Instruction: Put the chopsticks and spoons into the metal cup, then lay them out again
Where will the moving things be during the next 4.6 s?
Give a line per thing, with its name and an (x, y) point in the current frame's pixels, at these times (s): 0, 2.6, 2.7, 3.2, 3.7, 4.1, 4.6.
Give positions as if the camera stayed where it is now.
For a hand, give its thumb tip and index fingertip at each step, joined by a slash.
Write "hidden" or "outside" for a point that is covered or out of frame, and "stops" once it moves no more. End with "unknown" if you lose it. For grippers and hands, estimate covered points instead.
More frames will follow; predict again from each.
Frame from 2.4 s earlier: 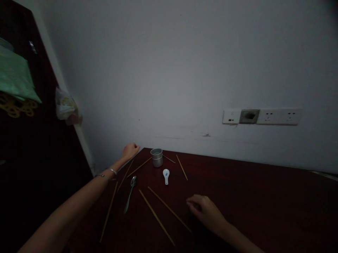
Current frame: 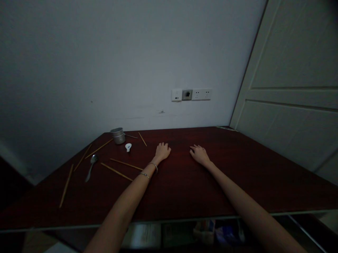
wooden chopstick: (66, 186) (118, 144) (135, 143) (170, 149) (170, 152) (169, 153) (166, 155)
wooden chopstick: (117, 172) (161, 141) (167, 142) (175, 149) (172, 152) (170, 154) (168, 156)
left hand: (170, 148)/(168, 145) (121, 134)/(123, 135) (138, 133)/(139, 133) (167, 137)/(167, 137) (169, 141)/(169, 140) (169, 141)/(168, 142) (167, 141)/(164, 145)

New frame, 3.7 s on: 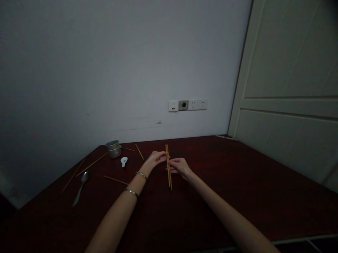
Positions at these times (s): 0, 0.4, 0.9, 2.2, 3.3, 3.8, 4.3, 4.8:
wooden chopstick: (168, 166) (167, 168) (164, 170) (164, 177) stops
wooden chopstick: (170, 167) (168, 169) (166, 171) (166, 178) stops
reddish-brown wooden chopstick: (121, 182) (121, 182) (121, 182) (121, 182) (121, 182) (118, 182) (119, 182) (149, 155)
wooden chopstick: (73, 176) (73, 176) (73, 176) (73, 176) (73, 176) (72, 174) (71, 165) (110, 133)
left hand: (167, 153)/(167, 153) (167, 154)/(166, 155) (165, 154)/(162, 158) (164, 162)/(162, 163) (83, 168)/(79, 168) (80, 172)/(77, 172) (79, 162)/(76, 163) (111, 131)/(111, 130)
right hand: (168, 162)/(168, 163) (166, 164)/(166, 165) (164, 167)/(165, 167) (163, 175)/(165, 177) (123, 183)/(123, 183) (124, 185)/(125, 186) (125, 183)/(124, 185) (149, 155)/(149, 157)

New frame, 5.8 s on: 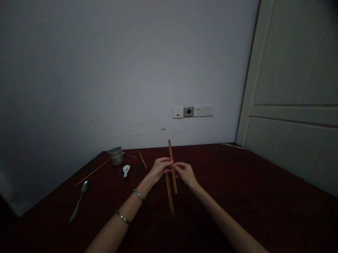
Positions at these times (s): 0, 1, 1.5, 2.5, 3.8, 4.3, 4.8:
reddish-brown wooden chopstick: (173, 167) (174, 173) (173, 172) (175, 177) (175, 190) stops
wooden chopstick: (172, 167) (171, 173) (171, 173) (172, 177) (173, 190) stops
left hand: (173, 162)/(171, 160) (175, 168)/(174, 168) (175, 168)/(173, 167) (175, 169)/(173, 172) (161, 165)/(162, 168) (161, 168)/(162, 169) (161, 169)/(163, 170)
right hand: (173, 165)/(173, 166) (171, 172)/(172, 173) (171, 174)/(171, 170) (171, 176)/(172, 177) (174, 188)/(177, 182) (173, 186)/(176, 182) (172, 183)/(174, 180)

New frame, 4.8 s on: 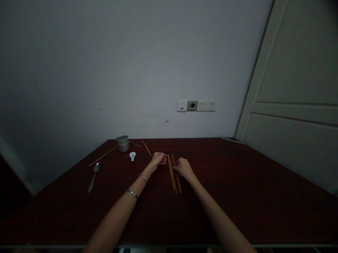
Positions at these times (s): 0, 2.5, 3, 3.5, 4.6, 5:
light wooden chopstick: (104, 156) (99, 129) (158, 131) (180, 152) (181, 158) (180, 157)
light wooden chopstick: (147, 148) (166, 135) (186, 141) (182, 153) (183, 158) (182, 158)
left hand: (165, 156)/(167, 157) (100, 128)/(98, 129) (158, 130)/(159, 132) (180, 150)/(180, 149) (183, 155)/(183, 155) (181, 154)/(181, 154)
right hand: (175, 168)/(176, 166) (167, 136)/(166, 138) (186, 142)/(185, 142) (181, 153)/(181, 153) (181, 158)/(182, 160) (179, 157)/(181, 159)

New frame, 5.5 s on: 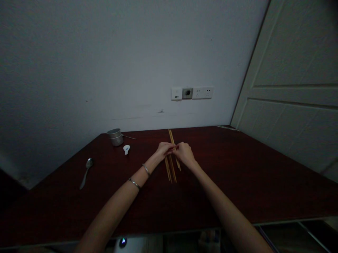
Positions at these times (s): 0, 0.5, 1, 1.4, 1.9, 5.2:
light wooden chopstick: (173, 149) (176, 158) (176, 160) stops
light wooden chopstick: (175, 150) (178, 159) (178, 161) stops
left hand: (176, 146)/(175, 147) (166, 140)/(165, 142) (164, 141)/(163, 142) (164, 142)/(163, 143) (163, 143)/(162, 144) unknown
right hand: (174, 150)/(176, 150) (177, 159)/(179, 154) (177, 161)/(178, 158) (177, 161)/(177, 158) (174, 155)/(175, 153) (183, 150)/(181, 148)

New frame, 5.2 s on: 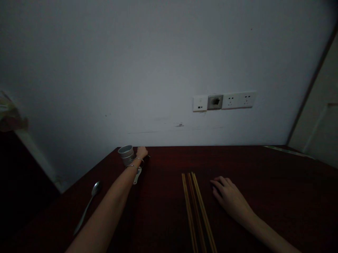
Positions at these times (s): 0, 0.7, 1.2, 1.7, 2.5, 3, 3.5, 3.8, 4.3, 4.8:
small metal spoon: hidden (181, 154) (197, 166) (195, 165) (207, 190) (204, 181) (211, 194) (211, 201) (209, 198) (209, 197)
right hand: (215, 187)/(210, 182) (215, 187)/(210, 182) (208, 185)/(207, 186) (203, 181)/(205, 191) (214, 160)/(213, 167) (202, 179)/(202, 181) (210, 189)/(211, 193) (213, 199)/(213, 197) (213, 196)/(208, 188) (208, 195)/(205, 189)

